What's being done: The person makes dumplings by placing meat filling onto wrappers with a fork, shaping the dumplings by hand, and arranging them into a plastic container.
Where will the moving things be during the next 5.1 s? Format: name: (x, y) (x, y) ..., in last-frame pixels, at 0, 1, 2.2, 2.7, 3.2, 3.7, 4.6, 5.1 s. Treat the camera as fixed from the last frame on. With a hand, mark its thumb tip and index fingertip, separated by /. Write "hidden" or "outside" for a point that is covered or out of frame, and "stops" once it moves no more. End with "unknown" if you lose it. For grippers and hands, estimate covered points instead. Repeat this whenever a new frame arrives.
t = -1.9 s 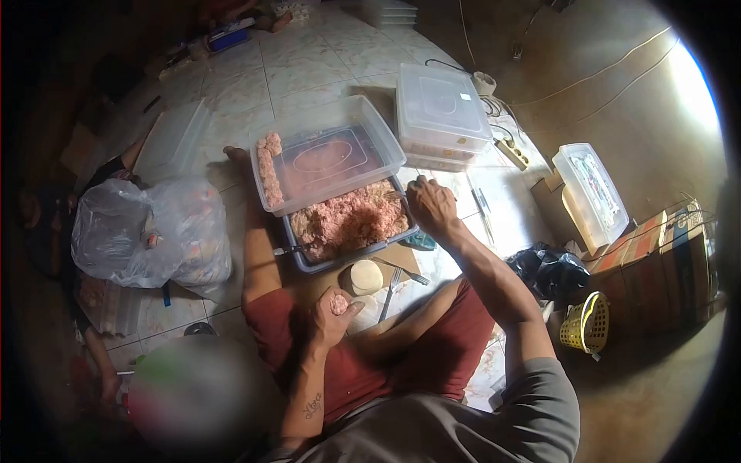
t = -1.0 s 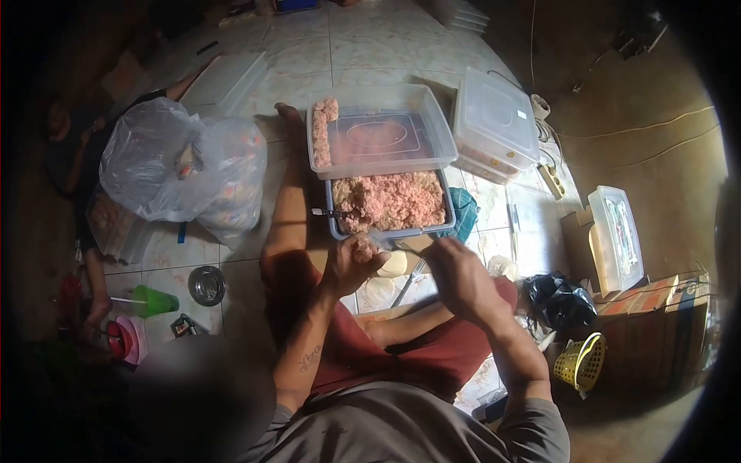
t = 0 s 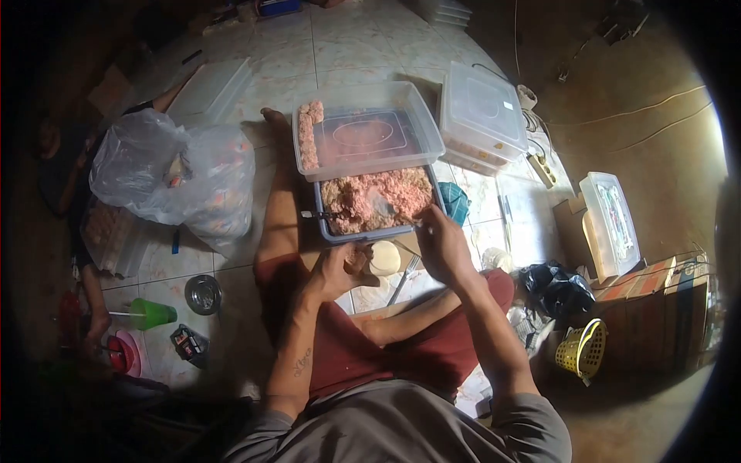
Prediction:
metal fork with dark handle: (402, 218) (399, 260) (420, 190) (421, 191) (423, 191) (424, 192) (425, 188) (430, 198)
pink meat dumpling: (355, 263) (359, 257) (370, 215) (332, 122) (316, 122) stops
left hand: (379, 270)/(367, 256) (388, 272)/(375, 250) (358, 224)/(367, 204) (248, 203)/(254, 187) (246, 204)/(258, 194) (283, 222)/(287, 223) (374, 274)/(364, 262) (366, 260)/(364, 255)
right hand: (425, 226)/(422, 221) (430, 273)/(422, 266) (424, 194)/(428, 188) (326, 120)/(331, 100) (315, 130)/(322, 105) (427, 187)/(437, 191) (432, 198)/(432, 196) (434, 196)/(435, 200)

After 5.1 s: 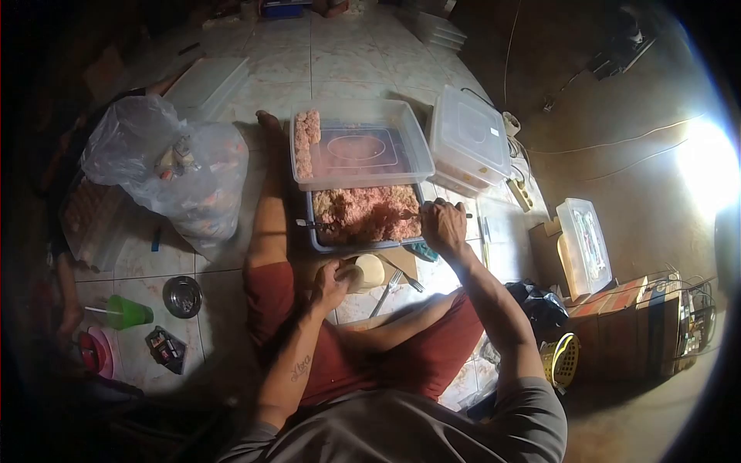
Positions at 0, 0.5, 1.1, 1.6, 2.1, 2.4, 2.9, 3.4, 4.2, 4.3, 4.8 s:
metal fork with dark handle: (421, 215) (422, 214) (421, 244) (399, 244) (391, 258) (384, 257) (415, 223) (375, 271) (368, 257) (376, 264) (369, 263)
round wrapper made into a meat dumpling: (352, 274) (376, 229) (351, 238) (354, 254) (350, 261) (355, 248) (363, 258) (351, 253) (348, 262) stops
left hand: (355, 272)/(353, 267) (346, 210)/(376, 211) (318, 215)/(355, 203) (321, 222)/(368, 220) (326, 231)/(365, 234) (369, 252)/(373, 231) (359, 238)/(372, 234) (318, 229)/(360, 225) (324, 234)/(363, 239) (320, 233)/(361, 235) (328, 233)/(367, 242)
right hand: (425, 214)/(425, 218) (434, 220)/(430, 220) (433, 258)/(428, 252) (424, 242)/(423, 239) (416, 265)/(409, 256) (404, 272)/(401, 266) (425, 225)/(425, 219) (395, 281)/(383, 273) (400, 271)/(383, 257) (399, 275)/(385, 262) (391, 273)/(382, 266)

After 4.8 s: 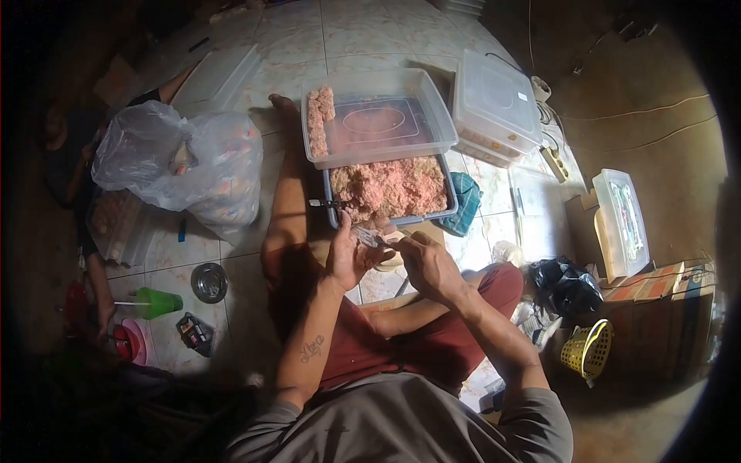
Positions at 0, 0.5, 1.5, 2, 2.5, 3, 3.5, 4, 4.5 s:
metal fork with dark handle: (383, 243) (395, 247) (395, 245) (409, 248) (427, 218) (430, 216) (432, 186) (429, 194) (405, 246)
round wrapper made into a meat dumpling: (368, 241) (363, 249) (361, 228) (376, 248) (394, 229) (393, 214) (391, 217) (387, 231) (376, 254)
left hand: (341, 212)/(385, 219) (329, 217)/(378, 226) (313, 212)/(365, 200) (348, 223)/(383, 224) (401, 237)/(409, 223) (385, 203)/(395, 196) (387, 201)/(401, 191) (352, 192)/(406, 201) (345, 216)/(393, 232)
right hand: (407, 253)/(398, 245) (428, 256)/(408, 247) (423, 248)/(417, 242) (431, 255)/(429, 251) (441, 228)/(439, 223) (443, 222)/(439, 217) (441, 198)/(441, 192) (432, 198)/(433, 197) (430, 250)/(411, 244)

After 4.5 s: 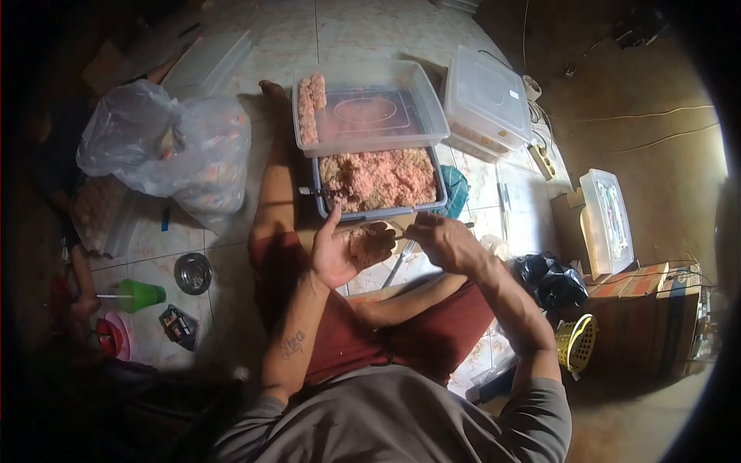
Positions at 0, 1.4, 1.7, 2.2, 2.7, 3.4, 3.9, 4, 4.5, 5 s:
metal fork with dark handle: (397, 236) (410, 229) (394, 240) (390, 247) (406, 251) (384, 254) (390, 263) (391, 256) (430, 209) (397, 250)
round wrapper made into a meat dumpling: (367, 244) (358, 228) (360, 227) (352, 226) (352, 237) (360, 229) (355, 240) stops
left hand: (337, 205)/(386, 221) (381, 240)/(381, 231) (390, 239)/(375, 218) (380, 239)/(371, 226) (371, 242)/(356, 221) (392, 231)/(372, 218) (380, 241)/(363, 235) (379, 242)/(359, 232) (385, 256)/(369, 240) (386, 251)/(375, 242)
right hand: (422, 241)/(403, 234) (412, 242)/(400, 240) (408, 253)/(403, 243) (400, 256)/(395, 250) (409, 264)/(401, 258) (387, 265)/(382, 258) (413, 272)/(409, 266) (408, 266)/(404, 260) (443, 217)/(440, 213) (420, 259)/(414, 255)

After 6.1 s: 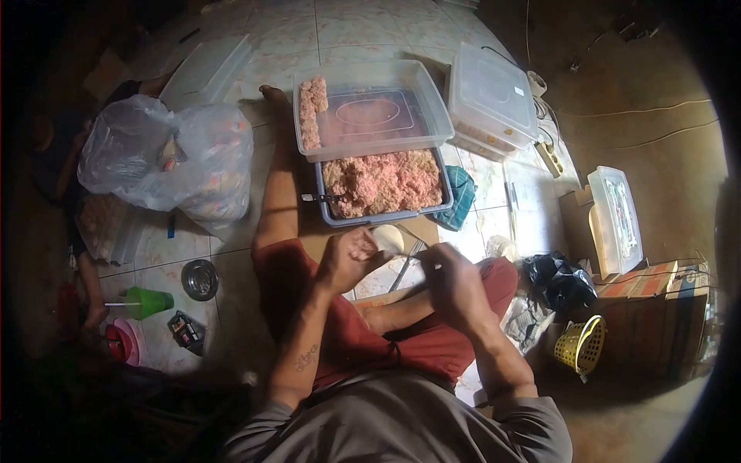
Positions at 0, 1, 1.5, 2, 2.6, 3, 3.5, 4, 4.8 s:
metal fork with dark handle: (410, 257) hidden hidden (458, 201) stops
round wrapper made into a meat dumpling: (361, 247) (340, 165) (320, 110) stops
teal checked cloth: (459, 197) (459, 197) (459, 197) (459, 197) (459, 197) (497, 184) (395, 161) (431, 205) (405, 164)
left hand: (390, 256)/(376, 245) (336, 164)/(329, 143) (347, 240)/(348, 241) (353, 233)/(353, 222) (404, 272)/(389, 240) (325, 194)/(395, 187) (387, 151)/(412, 152) (430, 192)/(436, 146) (398, 133)/(375, 108)
right hand: (426, 263)/(421, 257) (337, 171)/(341, 152) (314, 116)/(323, 91) (517, 147)/(509, 151) (486, 205)/(497, 186) (519, 177)/(517, 179) (391, 148)/(405, 131) (446, 192)/(430, 186) (416, 125)/(426, 128)

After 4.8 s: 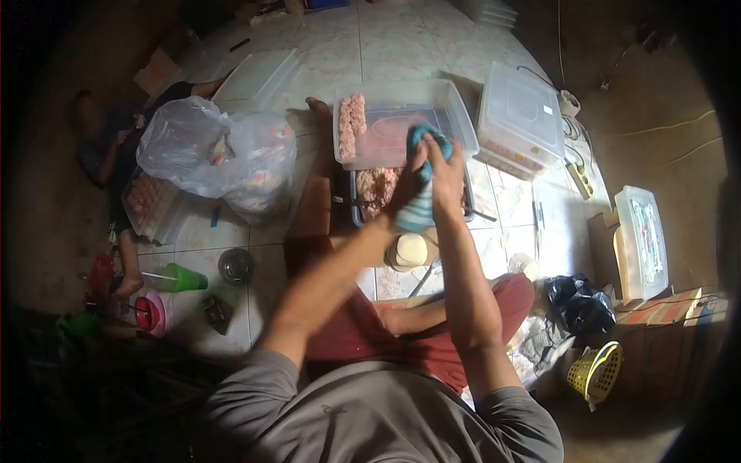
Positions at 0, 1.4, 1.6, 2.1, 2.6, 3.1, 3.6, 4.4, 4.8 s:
metal fork with dark handle: (478, 214) (478, 214) (466, 201) (458, 188) (483, 176) (467, 187) (410, 186) (391, 192) (412, 196)
teal checked cloth: (424, 174) (490, 227) (491, 219) stops
round pale dumpling wrapper: hidden (413, 248) (413, 248) (411, 247) (410, 248) (398, 259) (391, 261) stops
left hand: (417, 145)/(398, 123) (405, 264)/(412, 250) (403, 259)/(408, 249) (407, 256)/(403, 253) (407, 250)/(402, 245) (398, 250)/(399, 240) (401, 266)/(398, 263) (396, 261)/(390, 255) (396, 261)/(389, 260)
right hand: (429, 137)/(442, 141) (497, 193)/(495, 193) (464, 208)/(464, 211) (457, 193)/(457, 195) (487, 172)/(490, 170) (465, 195)/(470, 199) (413, 190)/(412, 179) (406, 193)/(407, 191) (425, 197)/(425, 193)

